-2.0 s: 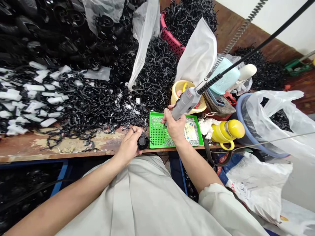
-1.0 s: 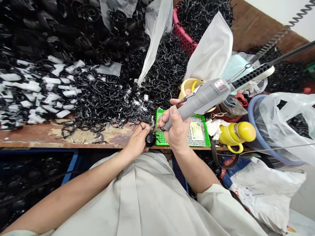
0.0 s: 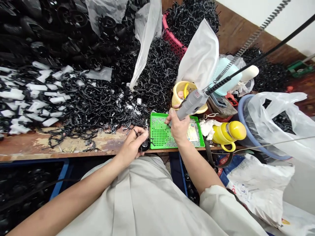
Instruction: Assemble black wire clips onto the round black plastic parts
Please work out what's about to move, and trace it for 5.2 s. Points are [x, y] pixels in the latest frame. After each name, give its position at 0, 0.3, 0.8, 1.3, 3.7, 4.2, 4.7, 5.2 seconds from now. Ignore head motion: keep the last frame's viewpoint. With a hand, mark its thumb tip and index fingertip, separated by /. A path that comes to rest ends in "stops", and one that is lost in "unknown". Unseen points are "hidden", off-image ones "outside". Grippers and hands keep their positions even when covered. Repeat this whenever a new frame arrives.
gray electric screwdriver: [191, 104] [190, 104] [184, 105] [172, 111] [152, 94] stops
left hand: [149, 134]/[146, 136] [153, 142]/[147, 135] [152, 143]/[147, 136] [151, 145]/[149, 137] unknown
right hand: [171, 109]/[174, 108] [170, 110]/[173, 107] [157, 113]/[158, 105] [146, 119]/[152, 114] [112, 148]/[114, 145] [110, 149]/[113, 148] [108, 152]/[112, 152] [118, 149]/[120, 140]

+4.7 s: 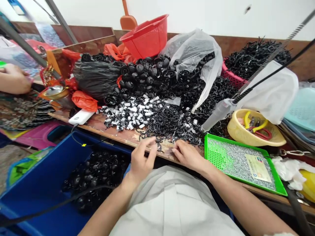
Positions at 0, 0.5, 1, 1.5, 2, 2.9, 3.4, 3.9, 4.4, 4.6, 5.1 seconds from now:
small white and black plastic piece: hidden [127, 128] [166, 132] [176, 142] [177, 143] [180, 142] [181, 145] [177, 142] [176, 142] [178, 147] [177, 141]
left hand: [151, 143]/[149, 136] [132, 130]/[130, 125] [169, 136]/[167, 129] [178, 145]/[176, 139] [179, 146]/[175, 141] [183, 149]/[176, 147] [182, 150]/[180, 145] [177, 147]/[177, 140] [179, 149]/[179, 143] [181, 151]/[183, 147] [181, 145]/[182, 140]
right hand: [175, 151]/[176, 153] [183, 152]/[183, 146] [176, 140]/[174, 139] [180, 140]/[178, 140] [182, 145]/[181, 146] [185, 143]/[184, 144] [185, 142]/[183, 141] [182, 143]/[182, 145] [180, 144]/[179, 144] [180, 148]/[181, 150] [182, 140]/[179, 143]

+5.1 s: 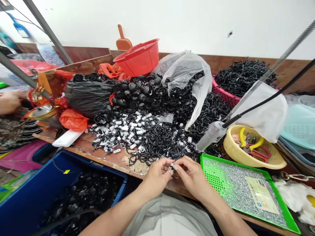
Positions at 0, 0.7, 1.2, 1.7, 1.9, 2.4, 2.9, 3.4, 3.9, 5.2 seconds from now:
round black plastic part: hidden hidden [156, 117] [160, 163] [172, 175] [167, 193] [163, 185] [163, 174] [161, 173] [173, 174]
small white and black plastic piece: [171, 167] hidden hidden hidden [172, 180] [170, 188] [163, 177] [161, 168] [159, 167] hidden
left hand: [175, 172]/[177, 166] [149, 162]/[150, 159] [155, 161]/[156, 161] [155, 166]/[158, 157] [172, 177]/[172, 170] [172, 190]/[173, 184] [166, 182]/[164, 176] [167, 172]/[162, 164] [165, 173]/[161, 165] [178, 176]/[177, 169]
right hand: [177, 167]/[174, 170] [157, 115]/[160, 113] [156, 117]/[159, 115] [161, 164]/[163, 156] [174, 185]/[173, 173] [172, 197]/[170, 182] [179, 179]/[174, 171] [181, 171]/[175, 169] [172, 170]/[171, 173] [182, 177]/[177, 174]

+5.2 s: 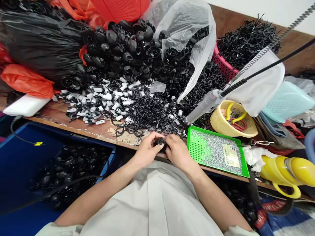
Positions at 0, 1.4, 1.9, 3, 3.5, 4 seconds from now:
round black plastic part: [160, 144] [159, 150] [158, 155] [154, 149] [153, 136] [156, 142]
small white and black plastic piece: hidden [157, 141] [157, 147] hidden hidden hidden
left hand: [164, 145]/[164, 139] [163, 149]/[160, 144] [162, 152]/[159, 147] [156, 138]/[154, 141] [149, 135]/[153, 132] [153, 134]/[154, 134]
right hand: [167, 146]/[163, 144] [162, 140]/[167, 147] [162, 144]/[168, 150] [173, 133]/[169, 130] [162, 129]/[161, 130] [163, 131]/[163, 132]

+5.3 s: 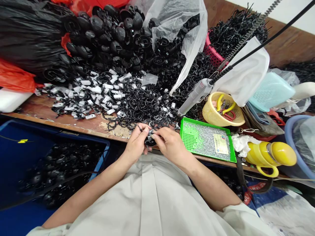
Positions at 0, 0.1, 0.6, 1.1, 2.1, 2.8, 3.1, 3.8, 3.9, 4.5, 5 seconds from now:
round black plastic part: [150, 140] [149, 140] [137, 140] [138, 139] [142, 138] [148, 140] [147, 138] [148, 148] [148, 152] [140, 128] [137, 129]
black wire clip: [145, 131] [144, 131] [130, 131] hidden hidden hidden hidden hidden hidden hidden hidden
black wire clip: hidden hidden hidden hidden [160, 128] [152, 134] [153, 135] [150, 136] [152, 141] [150, 132] hidden
left hand: [150, 129]/[150, 130] [149, 130]/[150, 131] [135, 128]/[138, 130] unknown
right hand: [155, 137]/[153, 138] [154, 138]/[153, 140] [146, 132]/[144, 130] [162, 95]/[158, 92] [160, 135]/[158, 121] [152, 147]/[149, 124] [159, 136]/[156, 133] [154, 145]/[152, 145] [155, 150]/[155, 151] [153, 131]/[153, 135] [159, 140]/[158, 141]

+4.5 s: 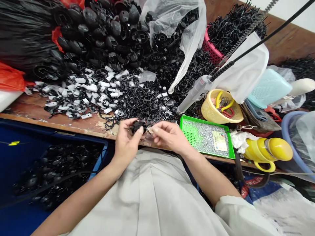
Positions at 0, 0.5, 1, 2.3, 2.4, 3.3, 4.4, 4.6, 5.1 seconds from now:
gray electric screwdriver: [194, 94] [194, 94] [194, 94] [217, 114] [231, 115] [221, 115] [229, 117] [229, 117] [252, 115]
round black plastic part: [138, 127] [136, 128] [138, 128] [178, 136] [177, 136] [177, 137] stops
left hand: [143, 132]/[138, 123] [138, 127]/[132, 122] [139, 126]/[132, 122] [182, 134]/[175, 130] [182, 134]/[175, 130] [184, 133]/[175, 130] [183, 128]/[178, 130] stops
right hand: [152, 131]/[152, 134] [158, 139]/[157, 140] [184, 134]/[182, 135] [198, 120]/[202, 112] [205, 121]/[208, 112] [190, 122]/[192, 119] [206, 122]/[208, 118] [205, 122]/[207, 117] [219, 118]/[215, 113]

